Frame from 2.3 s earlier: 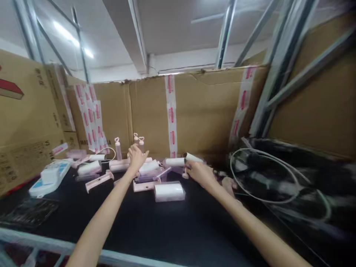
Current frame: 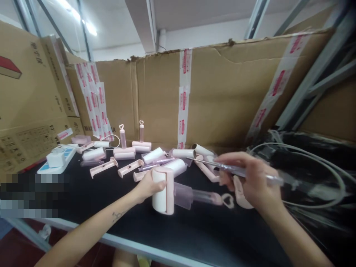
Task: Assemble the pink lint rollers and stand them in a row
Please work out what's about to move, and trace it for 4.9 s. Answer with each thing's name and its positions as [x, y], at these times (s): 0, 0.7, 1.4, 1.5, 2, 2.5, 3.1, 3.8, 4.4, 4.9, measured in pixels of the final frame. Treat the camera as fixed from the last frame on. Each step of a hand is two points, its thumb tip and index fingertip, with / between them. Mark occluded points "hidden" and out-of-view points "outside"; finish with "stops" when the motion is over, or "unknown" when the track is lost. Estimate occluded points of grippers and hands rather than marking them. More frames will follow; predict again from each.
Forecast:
clear-handled craft knife: [239, 171] [189, 202] [204, 163] [203, 168] [199, 173] [218, 159] [193, 171] [204, 164] [212, 160] [211, 177]
pink lint roller with white roll: [163, 191] [159, 185] [163, 155] [169, 162] [176, 168] [167, 159] [175, 168] hidden hidden hidden
purple handle with heart loop: [209, 197] [209, 197] [209, 197] [209, 197] [209, 197] [209, 197] [209, 197] [210, 182] hidden hidden
pink roller frame: [169, 191] [165, 184] [202, 182] [202, 182] [202, 182] [202, 182] [202, 182] [202, 182] [165, 160] [151, 152]
left hand: [171, 180]/[168, 175] [167, 178]/[157, 170] [172, 157]/[163, 149] [176, 167]/[170, 157] [179, 175]/[177, 165] [170, 164]/[167, 153] [183, 173]/[179, 158] [174, 163]/[166, 145] [178, 156]/[172, 157] [159, 149]/[156, 155]
right hand: [251, 159]/[217, 162] [179, 192]/[177, 197] [191, 161]/[191, 158] [188, 166]/[190, 161] [186, 174]/[188, 167] [213, 152]/[211, 148] [192, 166]/[185, 152] [211, 187]/[217, 184] [201, 164]/[202, 150] [196, 162]/[199, 173]

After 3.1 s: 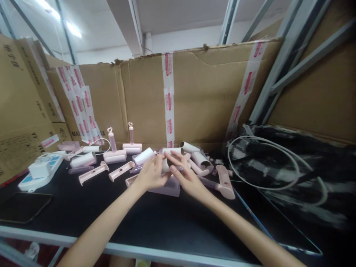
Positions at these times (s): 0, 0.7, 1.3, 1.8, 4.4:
clear-handled craft knife: [179, 168] [189, 161] [196, 156] [195, 172] [209, 174]
pink lint roller with white roll: [163, 166] hidden hidden hidden [129, 168]
purple handle with heart loop: [208, 182] [197, 177] hidden hidden hidden
pink roller frame: [185, 177] [185, 177] [151, 160] [139, 153] [110, 175]
left hand: [172, 170]/[167, 157] [163, 162]/[155, 145] [165, 155]/[161, 156] [148, 149]/[146, 156] [127, 177]/[125, 168]
right hand: [178, 163]/[171, 150] [199, 182]/[204, 178] [186, 161]/[187, 148] [181, 159]/[185, 169] [199, 179]/[197, 167]

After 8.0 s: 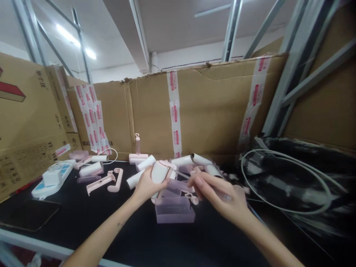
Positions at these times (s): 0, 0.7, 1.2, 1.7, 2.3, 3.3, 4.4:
clear-handled craft knife: [209, 188] [197, 167] [197, 168] [203, 165] [194, 178] [193, 178] [229, 163]
pink lint roller with white roll: [161, 176] [164, 166] [173, 170] [157, 159] [174, 179] [154, 169] [185, 213]
translucent purple roller cover: [175, 211] [175, 211] [175, 211] [175, 211] [175, 211] [175, 211] [186, 230]
pink roller frame: [170, 170] [172, 166] [180, 173] [200, 176] hidden hidden [202, 197]
left hand: [169, 180]/[162, 168] [174, 165]/[165, 159] [185, 175]/[175, 166] [166, 164]/[157, 156] [179, 188]/[175, 174] [161, 171]/[157, 164] [188, 227]/[188, 197]
right hand: [196, 181]/[191, 189] [190, 169]/[189, 172] [185, 169]/[191, 166] [198, 168]/[200, 162] [184, 180]/[185, 172] [184, 179]/[185, 172] [223, 160]/[217, 165]

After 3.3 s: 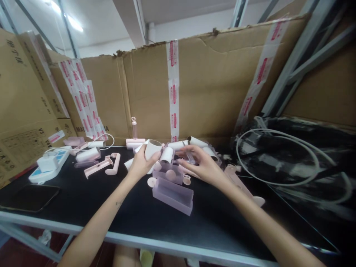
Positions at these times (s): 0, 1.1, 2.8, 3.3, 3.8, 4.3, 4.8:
clear-handled craft knife: [190, 157] [230, 140] [194, 170] hidden hidden hidden hidden
pink lint roller with white roll: [152, 151] [181, 189] [133, 176] stops
translucent purple roller cover: [173, 196] [182, 204] [135, 182] stops
pink roller frame: hidden [153, 160] [153, 160] [155, 163] [155, 165] [149, 140] [137, 130]
left hand: [159, 152]/[155, 146] [184, 201]/[185, 175] [128, 184]/[125, 163] [149, 164]/[158, 160] [151, 163]/[155, 162] [151, 143]/[146, 141] [138, 128]/[134, 129]
right hand: [181, 158]/[183, 152] [224, 138]/[217, 142] [191, 174]/[192, 175] [194, 156]/[188, 152] [196, 161]/[198, 156] [199, 161]/[193, 149] [190, 160]/[192, 161]

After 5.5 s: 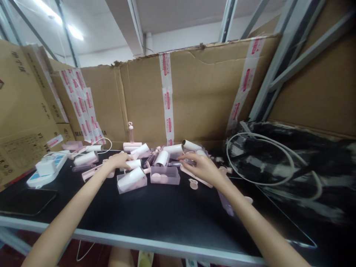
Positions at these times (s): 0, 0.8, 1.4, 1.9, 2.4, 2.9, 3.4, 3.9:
clear-handled craft knife: [189, 162] [236, 184] [204, 170] [194, 164] hidden hidden hidden hidden
pink lint roller with white roll: [132, 165] [167, 170] [161, 170] stops
pink lint roller with white roll: [132, 146] [132, 146] [132, 146] [132, 146] [131, 145] [158, 164] [178, 167] [173, 161]
translucent purple roller cover: hidden hidden hidden hidden hidden [155, 173] [169, 188] [167, 196]
purple handle with heart loop: [131, 133] [131, 133] [131, 133] [131, 133] [129, 132] [169, 134] [206, 144] [185, 154]
pink roller frame: [131, 146] [129, 158] stops
left hand: [129, 168]/[131, 164] [165, 181]/[168, 159] [184, 189]/[179, 188] [176, 206]/[168, 202] [171, 202]/[166, 197] [157, 167]/[144, 146] [172, 202]/[162, 173] [174, 169]/[174, 162]
right hand: [183, 161]/[178, 160] [225, 184]/[231, 185] [209, 174]/[205, 165] [192, 157]/[193, 154] [126, 134]/[132, 134] [165, 136]/[166, 136] [199, 141]/[197, 144] [173, 164]/[169, 153]

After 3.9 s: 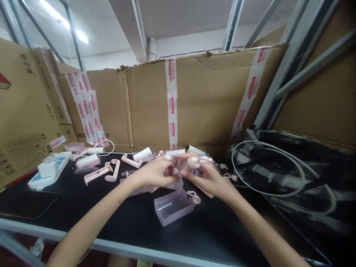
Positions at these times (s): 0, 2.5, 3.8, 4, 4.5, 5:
clear-handled craft knife: hidden [220, 155] [204, 200] [195, 193] [210, 169] [194, 166]
pink lint roller with white roll: [179, 169] [117, 200] [161, 175] [162, 173] [185, 150] [176, 149]
purple handle with heart loop: [192, 162] [201, 179] hidden hidden hidden hidden
left hand: [180, 178]/[180, 170] [123, 187]/[125, 190] [167, 182]/[161, 171] [170, 176]/[163, 166] [193, 155]/[183, 148] [184, 148]/[172, 146]
right hand: [180, 172]/[176, 161] [207, 161]/[211, 150] [188, 187]/[181, 193] [182, 183]/[178, 187] [202, 159]/[199, 164] [189, 157]/[185, 160]

